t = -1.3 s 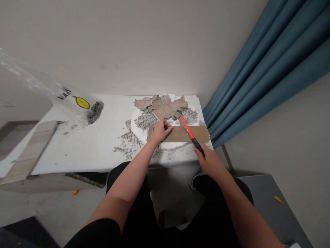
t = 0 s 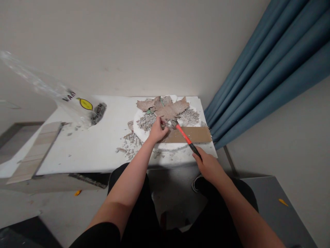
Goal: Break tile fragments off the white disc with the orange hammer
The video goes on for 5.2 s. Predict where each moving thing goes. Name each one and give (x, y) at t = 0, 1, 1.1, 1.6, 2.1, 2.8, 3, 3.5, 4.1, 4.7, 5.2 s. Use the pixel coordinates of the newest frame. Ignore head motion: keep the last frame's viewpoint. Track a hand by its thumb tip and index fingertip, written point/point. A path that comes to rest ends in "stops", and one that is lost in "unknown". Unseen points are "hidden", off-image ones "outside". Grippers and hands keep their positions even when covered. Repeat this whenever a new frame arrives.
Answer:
orange hammer with black grip: (186, 136) (193, 136) (191, 136) (189, 136) (191, 135) (192, 135) (192, 135) (192, 135) (192, 135) (192, 129) (190, 132)
left hand: (167, 128)/(165, 116) (143, 146)/(140, 146) (143, 146)/(141, 146) (142, 145)/(142, 145) (134, 137)/(134, 136) (173, 124)/(173, 126) (174, 126)/(173, 127) (174, 126)/(174, 127) (174, 126)/(174, 128) (175, 128)/(172, 122) (175, 129)/(172, 122)
right hand: (194, 155)/(193, 148) (199, 151)/(197, 147) (198, 152)/(196, 147) (197, 153)/(194, 148) (199, 151)/(196, 148) (201, 151)/(197, 147) (202, 151)/(198, 147) (201, 151)/(198, 146) (201, 152)/(197, 147) (199, 151)/(196, 143) (198, 151)/(195, 143)

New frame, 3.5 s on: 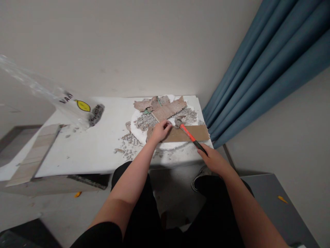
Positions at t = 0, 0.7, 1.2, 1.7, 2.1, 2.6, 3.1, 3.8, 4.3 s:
orange hammer with black grip: (189, 134) (189, 134) (189, 128) (186, 131) (184, 132) (181, 136) (189, 134) (186, 136) (185, 136)
left hand: (171, 126)/(171, 127) (171, 126)/(171, 127) (172, 127)/(169, 121) (172, 128)/(169, 121) (172, 129)/(169, 122) (162, 124)/(161, 116) (142, 128)/(141, 120) (143, 152)/(144, 149) (130, 139)/(130, 138)
right hand: (199, 150)/(195, 145) (198, 151)/(195, 146) (196, 150)/(192, 142) (194, 150)/(192, 142) (193, 151)/(191, 144) (191, 153)/(189, 146) (196, 151)/(193, 144) (193, 151)/(190, 146) (193, 151)/(190, 145)

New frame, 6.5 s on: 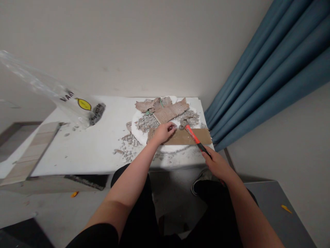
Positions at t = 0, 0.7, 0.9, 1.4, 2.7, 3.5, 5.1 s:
left hand: (175, 129)/(175, 128) (175, 130)/(174, 122) (175, 131)/(174, 121) (175, 131)/(174, 122) (168, 128)/(169, 116) (129, 129)/(125, 123) (145, 150)/(145, 150)

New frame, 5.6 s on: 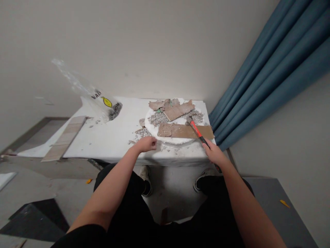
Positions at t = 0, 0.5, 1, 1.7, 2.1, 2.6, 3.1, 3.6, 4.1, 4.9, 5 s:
left hand: (154, 147)/(154, 147) (178, 122)/(178, 121) (183, 124)/(181, 125) (183, 124)/(181, 125) (183, 125)/(182, 122) (183, 125)/(181, 119) (183, 126)/(181, 119) (183, 126)/(182, 119) (179, 125)/(180, 116) (176, 125)/(178, 118) (181, 130)/(183, 126)

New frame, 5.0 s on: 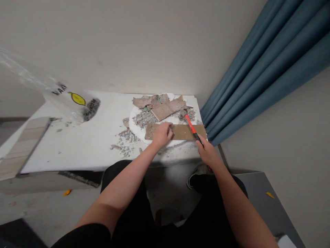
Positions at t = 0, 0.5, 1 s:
orange hammer with black grip: (192, 127) (187, 120) (185, 120)
left hand: (172, 132)/(174, 127) (178, 183)/(184, 175) (174, 186)/(180, 170)
right hand: (197, 141)/(195, 134) (191, 130)/(195, 123) (182, 132)/(184, 129)

